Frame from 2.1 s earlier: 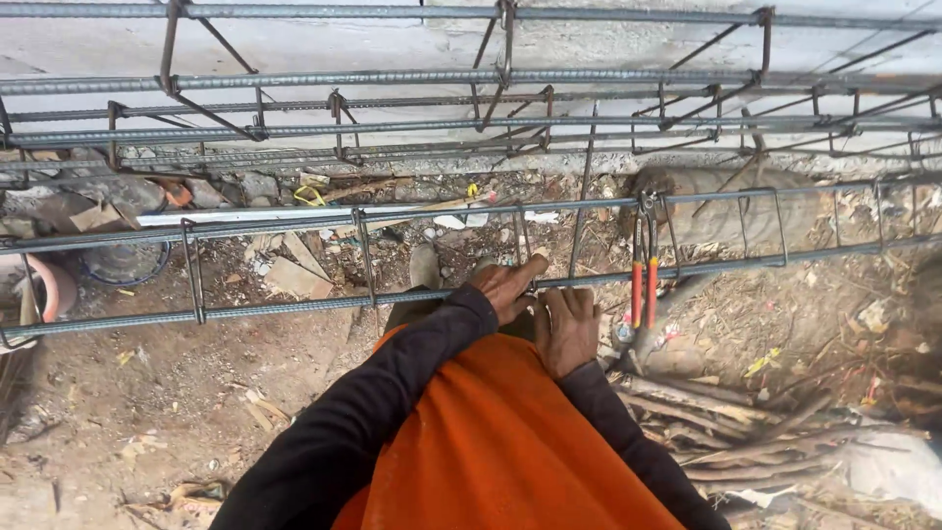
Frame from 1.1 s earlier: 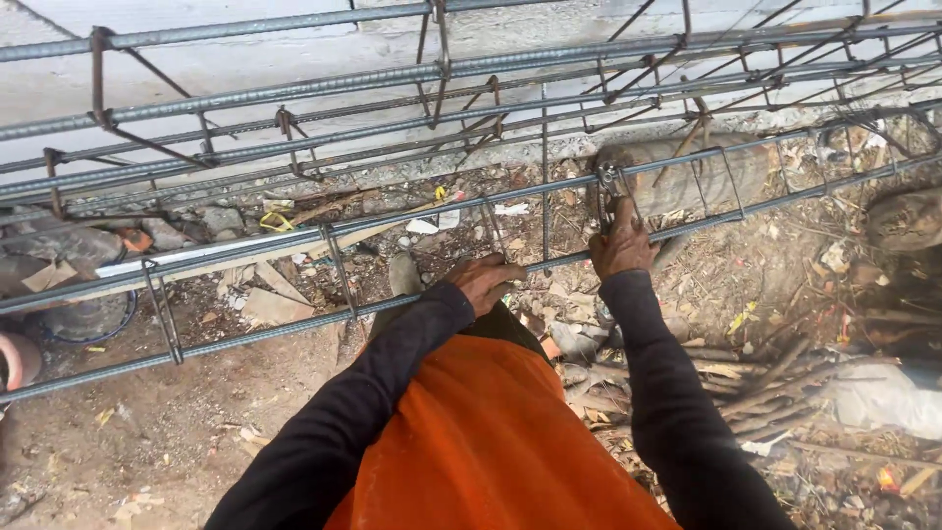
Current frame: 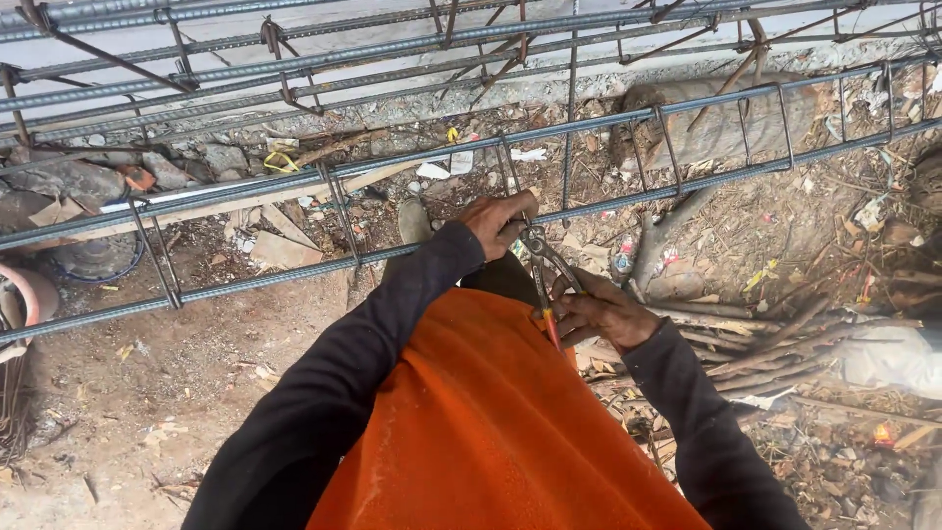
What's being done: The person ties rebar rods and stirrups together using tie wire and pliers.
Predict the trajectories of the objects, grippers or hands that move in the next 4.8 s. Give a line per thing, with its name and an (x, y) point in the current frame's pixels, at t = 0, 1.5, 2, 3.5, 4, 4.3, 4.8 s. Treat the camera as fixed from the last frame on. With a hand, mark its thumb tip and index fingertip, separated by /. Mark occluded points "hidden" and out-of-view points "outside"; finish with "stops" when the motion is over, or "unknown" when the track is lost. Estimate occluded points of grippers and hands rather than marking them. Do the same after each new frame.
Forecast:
red-handled pliers: (549, 283) (567, 281) (563, 291) (564, 314) (568, 307) (559, 296) (562, 310)
left hand: (519, 227)/(530, 215) (521, 232)/(517, 232) (522, 233)/(520, 232) (529, 234)/(527, 233) (498, 248)/(505, 238) (491, 271)/(502, 263) (496, 266)/(508, 258)
right hand: (569, 303)/(554, 293) (576, 314)/(591, 312) (561, 337)/(581, 307) (586, 317)/(560, 342) (586, 310)/(562, 340) (566, 319)/(566, 301) (587, 307)/(555, 326)

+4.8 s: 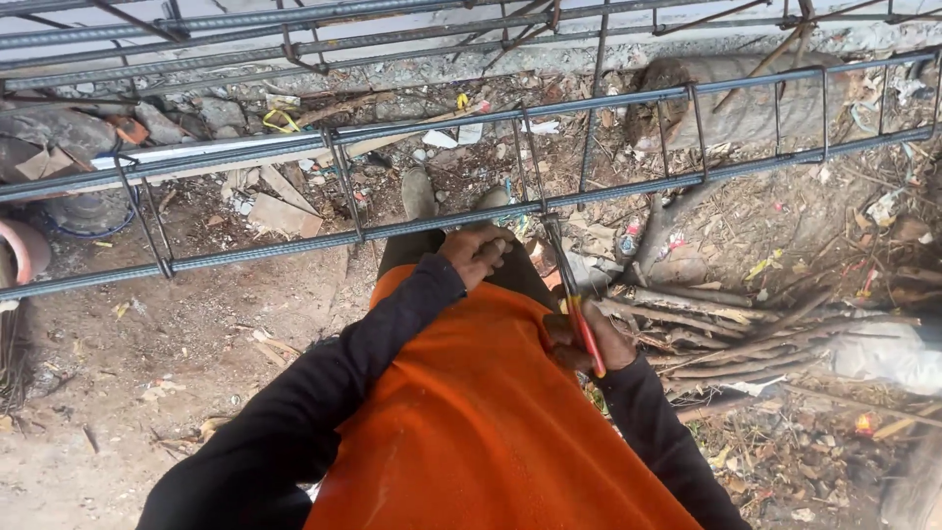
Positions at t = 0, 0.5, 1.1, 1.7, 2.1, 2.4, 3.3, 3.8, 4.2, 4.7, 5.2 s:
red-handled pliers: (571, 294) (562, 294) (538, 294) (534, 287) (539, 286) (540, 274) (528, 272) (615, 170) (659, 275) stops
short strand of tie wire: hidden hidden hidden hidden hidden hidden (514, 247) (510, 203) (512, 200) (509, 179) (518, 189)
left hand: (498, 244)/(510, 238) (511, 238)/(523, 222) (517, 241)/(533, 241) (521, 240)/(519, 250) (517, 237)/(512, 244) (519, 238)/(520, 245) (514, 247)/(516, 249) (502, 208)/(507, 204) (510, 206)/(513, 198) (495, 184)/(500, 186) (497, 188)/(497, 186)
right hand: (593, 292)/(560, 310) (581, 293)/(559, 321) (573, 297)/(540, 324) (551, 310)/(542, 285) (555, 310)/(545, 287) (550, 305)/(563, 273) (541, 301)/(550, 280) (607, 193)/(633, 180) (530, 209)/(508, 209) (531, 193)/(520, 184) (541, 190)/(540, 196)

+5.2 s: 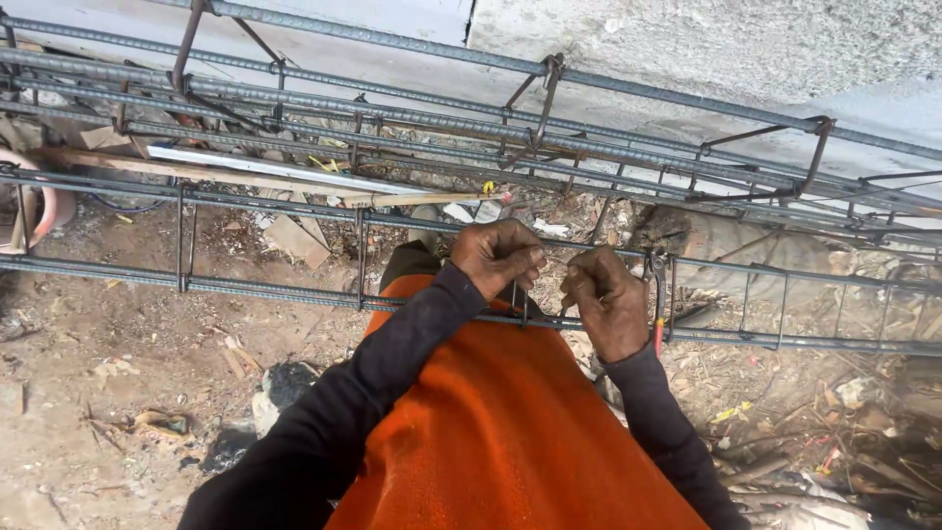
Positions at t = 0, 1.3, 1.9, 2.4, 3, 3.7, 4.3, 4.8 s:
short strand of tie wire: (556, 261) (519, 232) (524, 233) hidden hidden hidden hidden hidden
left hand: (537, 253)/(537, 252) (501, 240)/(508, 241) (514, 253)/(520, 262) (513, 264)/(506, 259) (538, 250)/(521, 240) (538, 252)/(522, 233) stops
right hand: (577, 268)/(574, 273) (535, 228)/(534, 225) (531, 232)/(531, 229) (536, 246)/(533, 240) (551, 266)/(553, 247) (547, 239)/(530, 237) (548, 238)/(537, 234) (550, 235)/(536, 231)

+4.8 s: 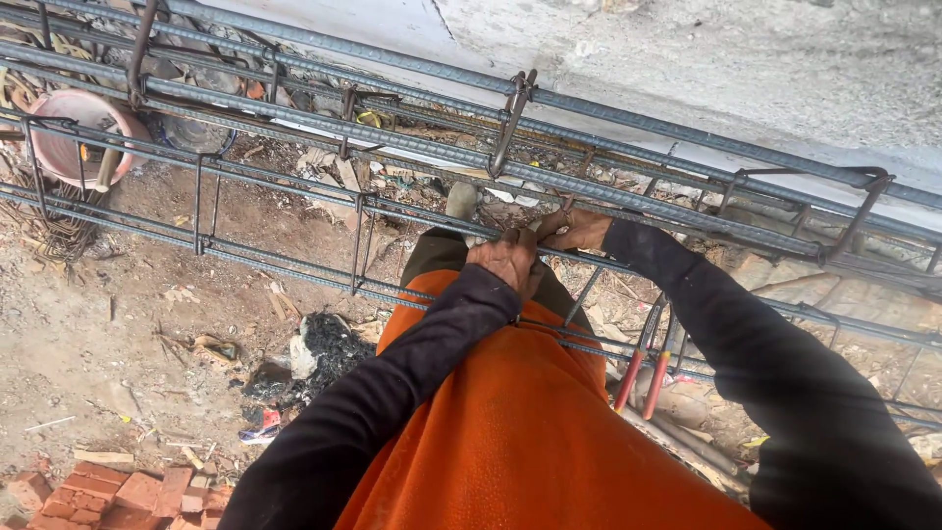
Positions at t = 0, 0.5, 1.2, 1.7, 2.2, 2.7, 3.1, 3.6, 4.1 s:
red-handled pliers: (651, 350) (651, 350) (651, 350) (651, 350) (651, 350) (651, 350) (645, 372) (683, 391) (649, 298)
left hand: (537, 267)/(524, 244) (540, 269)/(527, 240) (537, 269)/(527, 252) (532, 263)/(537, 253) (528, 281)/(532, 266) (524, 279)/(542, 266) (524, 280)/(543, 278) (557, 295)/(566, 287) (593, 287)/(601, 275)
right hand: (547, 248)/(534, 243) (546, 245)/(534, 240) (554, 252)/(551, 249) (555, 288)/(546, 266) (558, 313)/(555, 267) (558, 321)/(546, 282) (629, 363)/(685, 335) (684, 380)/(682, 359) (687, 319)/(670, 294)

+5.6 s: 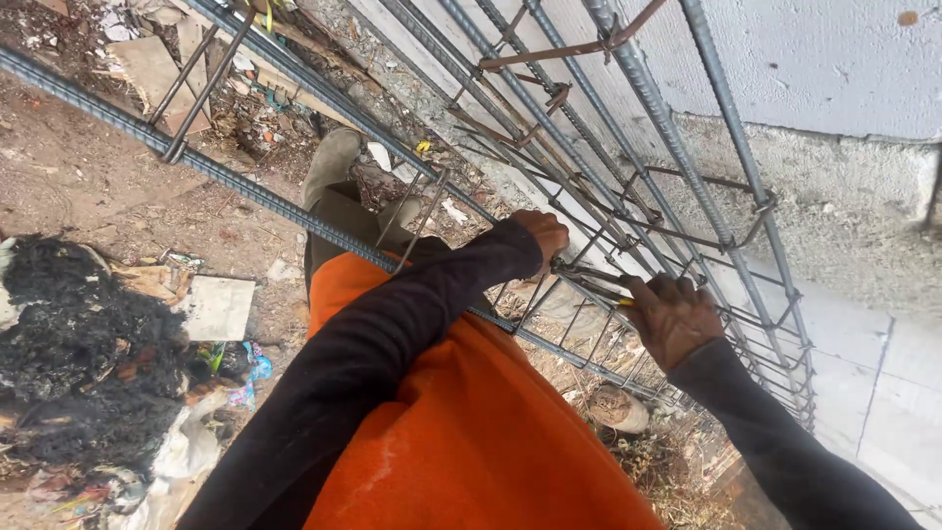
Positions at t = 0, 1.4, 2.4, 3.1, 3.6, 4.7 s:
red-handled pliers: (612, 290) (585, 292) (527, 305) (511, 308) (487, 289) hidden
left hand: (540, 263)/(553, 251) (514, 247)/(544, 240) (515, 242)/(524, 234) (499, 237)/(514, 230) (508, 227)/(521, 216) (551, 257)/(559, 245)
right hand: (614, 315)/(617, 298) (637, 295)/(612, 290) (515, 339)/(515, 327) (505, 333)/(513, 325) (498, 320)/(499, 313) (553, 312)/(544, 312)

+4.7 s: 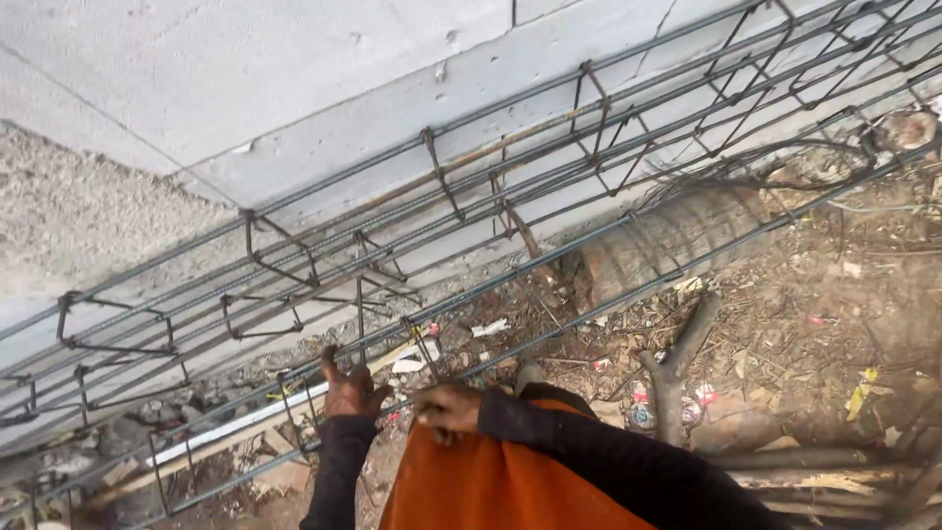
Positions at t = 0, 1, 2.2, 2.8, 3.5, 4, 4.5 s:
coil of tie wire: (765, 169) (765, 169) (722, 125) (354, 432) outside outside (328, 425)
left hand: (385, 388)/(364, 385) (331, 378)/(327, 378) (355, 354)/(355, 350) (448, 351)/(462, 354) (281, 500)/(293, 494) outside (334, 412)/(335, 405)
right hand: (420, 422)/(424, 426) (784, 205)/(786, 212) (802, 123)/(819, 132) (509, 324)/(491, 270) (311, 436)/(302, 419) unknown

